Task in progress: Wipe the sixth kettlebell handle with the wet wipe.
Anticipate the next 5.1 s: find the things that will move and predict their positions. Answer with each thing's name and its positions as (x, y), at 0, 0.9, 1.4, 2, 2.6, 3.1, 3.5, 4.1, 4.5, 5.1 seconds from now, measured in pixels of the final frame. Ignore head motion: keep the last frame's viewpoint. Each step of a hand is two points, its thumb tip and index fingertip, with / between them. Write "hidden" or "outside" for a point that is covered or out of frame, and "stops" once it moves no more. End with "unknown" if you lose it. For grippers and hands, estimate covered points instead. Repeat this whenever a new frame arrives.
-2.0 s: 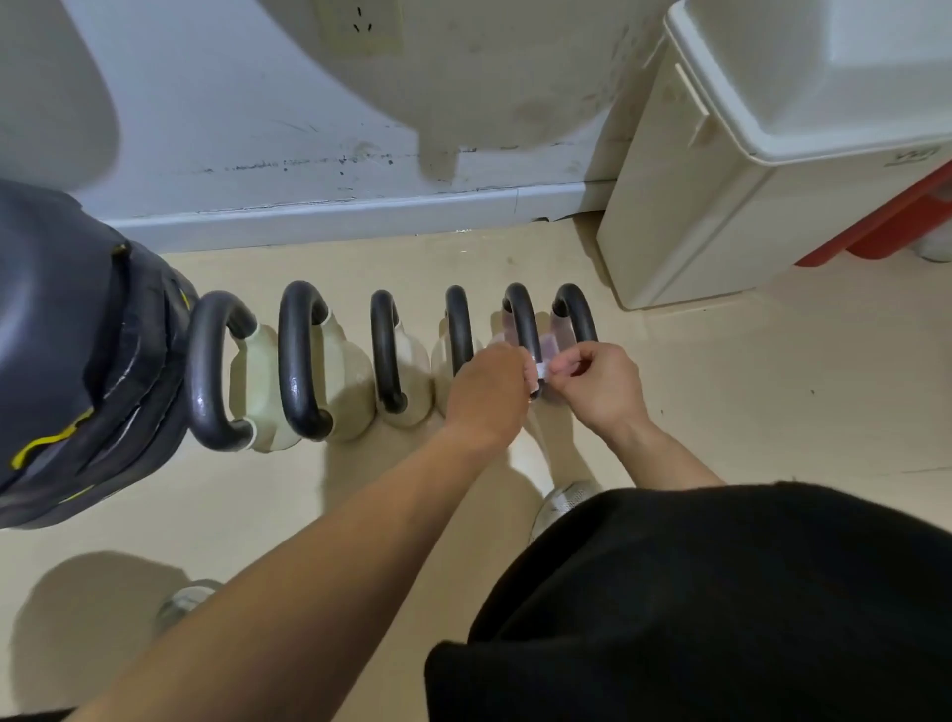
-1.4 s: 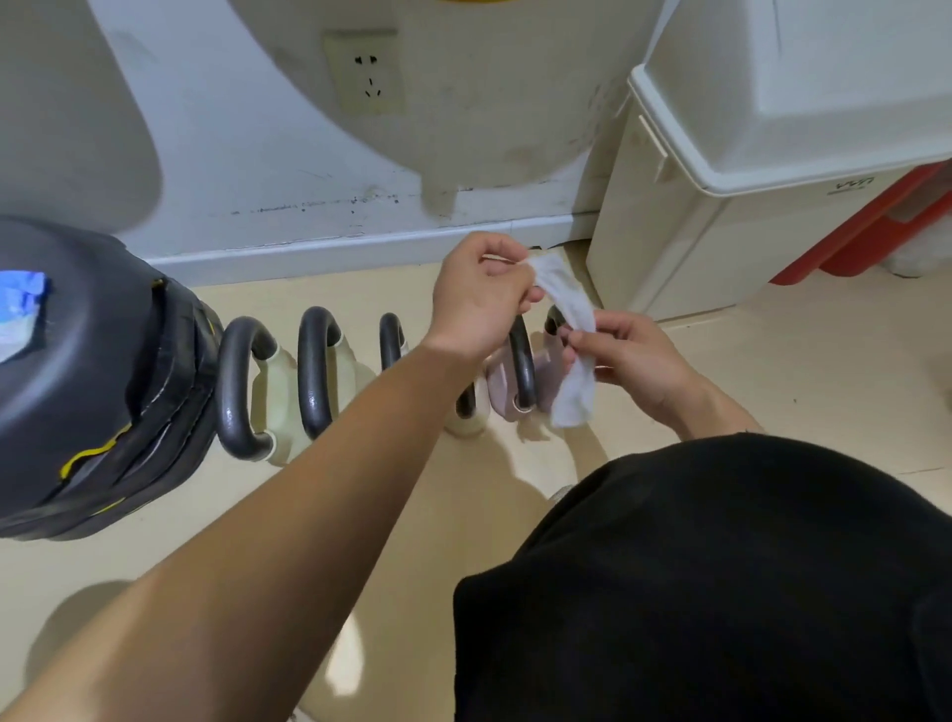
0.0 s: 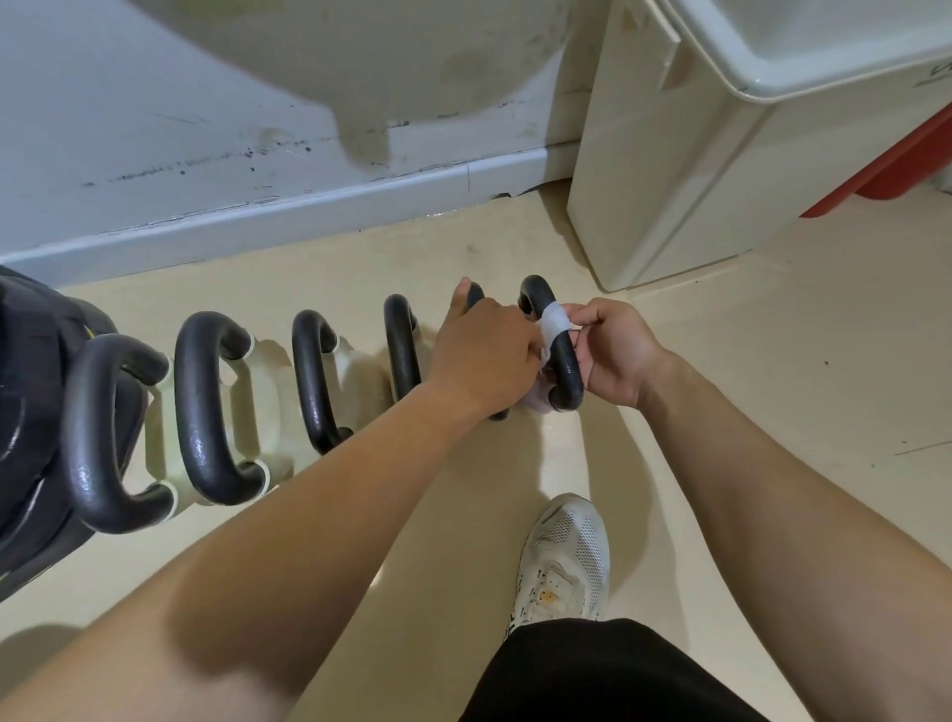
white wet wipe: (553, 323) (557, 325) (551, 338) (546, 330) (552, 319) (582, 326) (551, 325) (558, 295) (548, 280) (546, 280)
left hand: (538, 330)/(530, 358) (528, 327)/(523, 291) (527, 303)/(528, 306) (528, 308)/(535, 288) (543, 296)/(547, 277) (573, 301)/(563, 291) (569, 333)/(555, 320) (528, 289)/(541, 293) (519, 211)/(555, 272) (521, 213)/(558, 275)
right hand: (573, 327)/(543, 323) (574, 336)/(538, 331) (582, 363)/(543, 359) (577, 360)/(556, 349) (599, 318)/(616, 302) (581, 300)/(563, 313) (566, 334)/(565, 329) (553, 292)/(550, 290) (552, 275)/(540, 275) (552, 279)/(545, 280)

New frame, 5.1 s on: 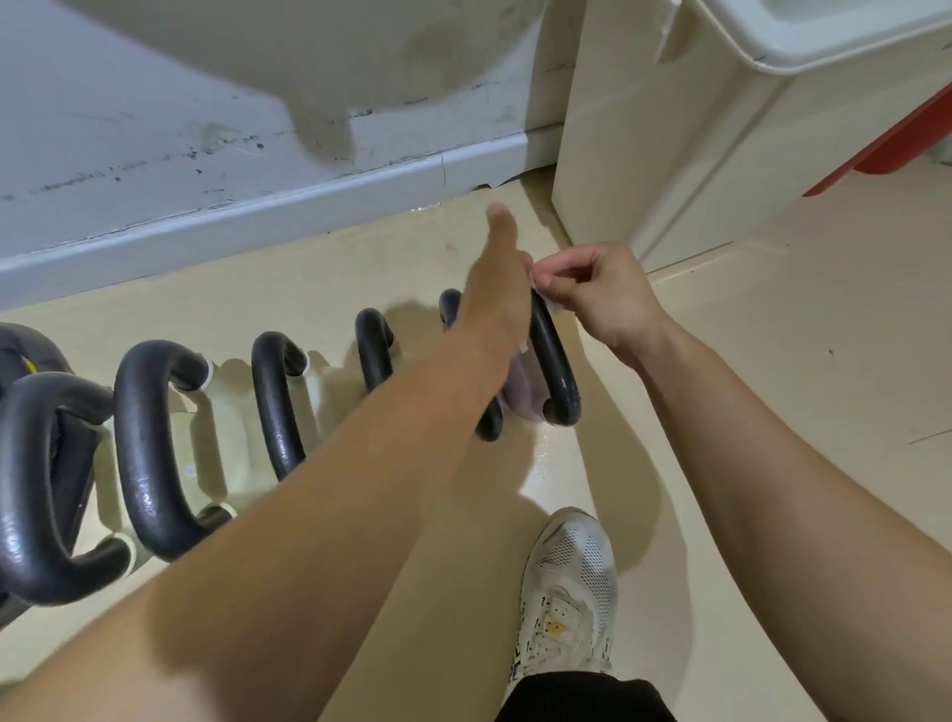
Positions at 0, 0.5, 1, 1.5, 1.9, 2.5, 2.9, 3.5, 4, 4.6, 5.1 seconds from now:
white wet wipe: (534, 284) (543, 295) (556, 349) (568, 409) (571, 416) (574, 432) (584, 423) (564, 407) (565, 408) (568, 415) (544, 323)
left hand: (502, 212)/(548, 281) (513, 228)/(551, 264) (582, 369)/(612, 371) (586, 449)/(598, 415) (552, 403)/(573, 423) (558, 438)/(556, 427) (573, 429)/(555, 421) (566, 411)/(545, 382) (562, 413)/(557, 395) (561, 431)/(551, 385) (558, 346)/(522, 293)
right hand: (540, 281)/(533, 282) (553, 290)/(533, 282) (578, 373)/(569, 361) (590, 429)/(582, 421) (592, 409)/(582, 408) (581, 425)/(570, 411) (585, 438)/(580, 406) (587, 385)/(587, 367) (582, 408)/(563, 379) (583, 407)/(577, 376) (550, 308)/(564, 287)

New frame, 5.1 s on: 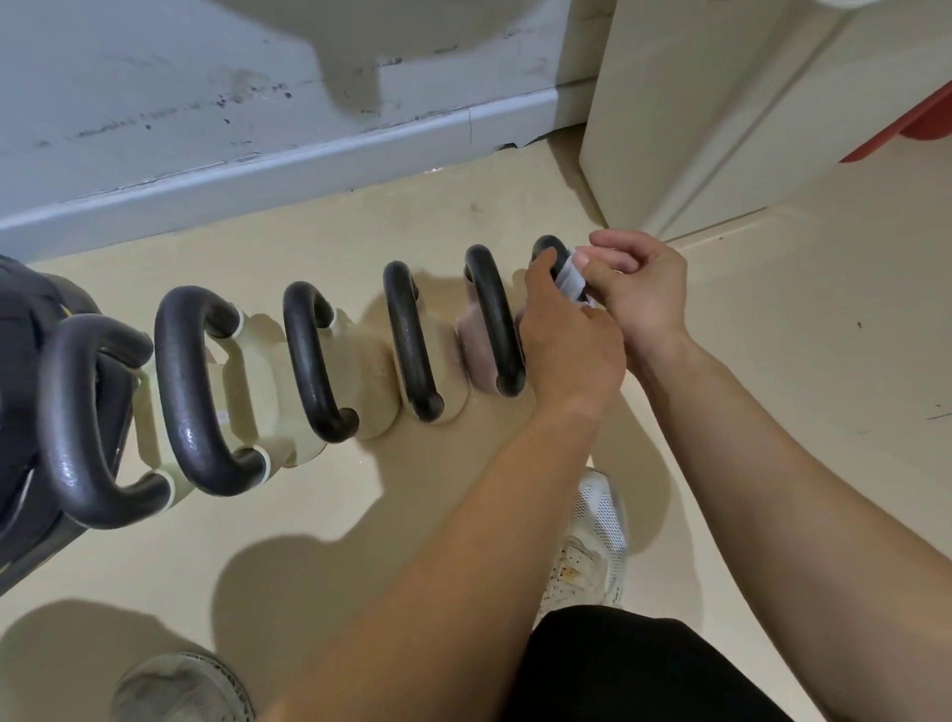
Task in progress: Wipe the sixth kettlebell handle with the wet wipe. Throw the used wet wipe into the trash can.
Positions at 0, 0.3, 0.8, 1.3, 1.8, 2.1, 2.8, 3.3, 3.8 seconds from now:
white wet wipe: (571, 280) (584, 300) (637, 216) (847, 50) outside outside outside outside hidden
left hand: (585, 302)/(551, 248) (585, 328)/(571, 299) (619, 316)/(558, 247) (862, 132)/(906, 92) outside outside outside outside outside
right hand: (578, 265)/(592, 244) (594, 272)/(602, 250) (679, 171)/(702, 135) (926, 77)/(911, 13) outside outside outside outside outside

